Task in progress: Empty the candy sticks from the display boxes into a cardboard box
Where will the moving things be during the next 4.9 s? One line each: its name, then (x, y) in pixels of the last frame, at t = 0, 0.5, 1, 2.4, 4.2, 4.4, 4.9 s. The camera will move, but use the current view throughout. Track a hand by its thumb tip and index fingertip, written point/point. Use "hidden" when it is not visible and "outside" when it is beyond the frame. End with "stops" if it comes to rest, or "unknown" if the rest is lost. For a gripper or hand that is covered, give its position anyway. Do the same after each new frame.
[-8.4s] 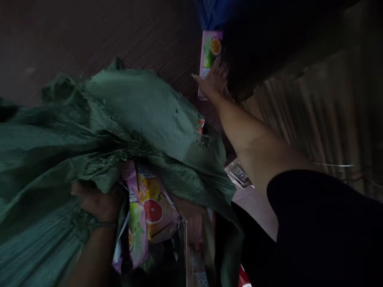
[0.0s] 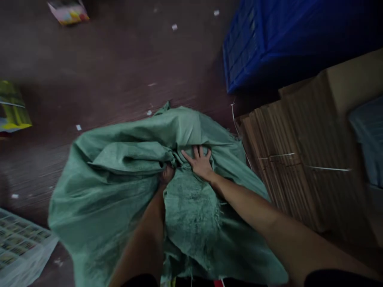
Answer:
green woven sack: (165, 195) (167, 178) (167, 183) (169, 236) (200, 180) (203, 175) (195, 169)
right hand: (192, 161)/(182, 151) (186, 161)/(183, 146) (212, 208)/(205, 191) (116, 146)/(144, 114) (176, 150)/(174, 139) (177, 156)/(177, 143) (177, 152)/(176, 136)

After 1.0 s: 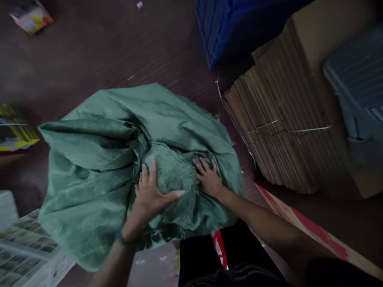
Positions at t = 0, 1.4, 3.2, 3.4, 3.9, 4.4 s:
green woven sack: (144, 171) (127, 209) (184, 164) (189, 159) (184, 155) (162, 179)
left hand: (173, 181)/(152, 160) (73, 223)/(26, 237) (162, 197)/(142, 186) (174, 193)/(160, 187) (169, 185)/(163, 183) (151, 190)/(142, 188)
right hand: (196, 187)/(189, 173) (47, 148)/(89, 116) (157, 141)/(154, 131) (161, 146)/(160, 134) (163, 142)/(159, 127) (126, 142)/(122, 126)

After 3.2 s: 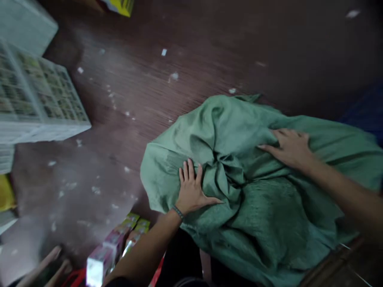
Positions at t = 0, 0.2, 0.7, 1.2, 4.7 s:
green woven sack: (251, 187) (248, 183) (236, 169) (213, 172) (233, 156)
left hand: (218, 197)/(198, 163) (208, 192)/(197, 172) (198, 174)/(191, 165) (202, 175)/(190, 160) (204, 169)/(189, 156)
right hand: (256, 147)/(260, 135) (247, 151)/(254, 139) (240, 145)/(254, 131) (293, 142)/(300, 121) (225, 239)/(221, 239)

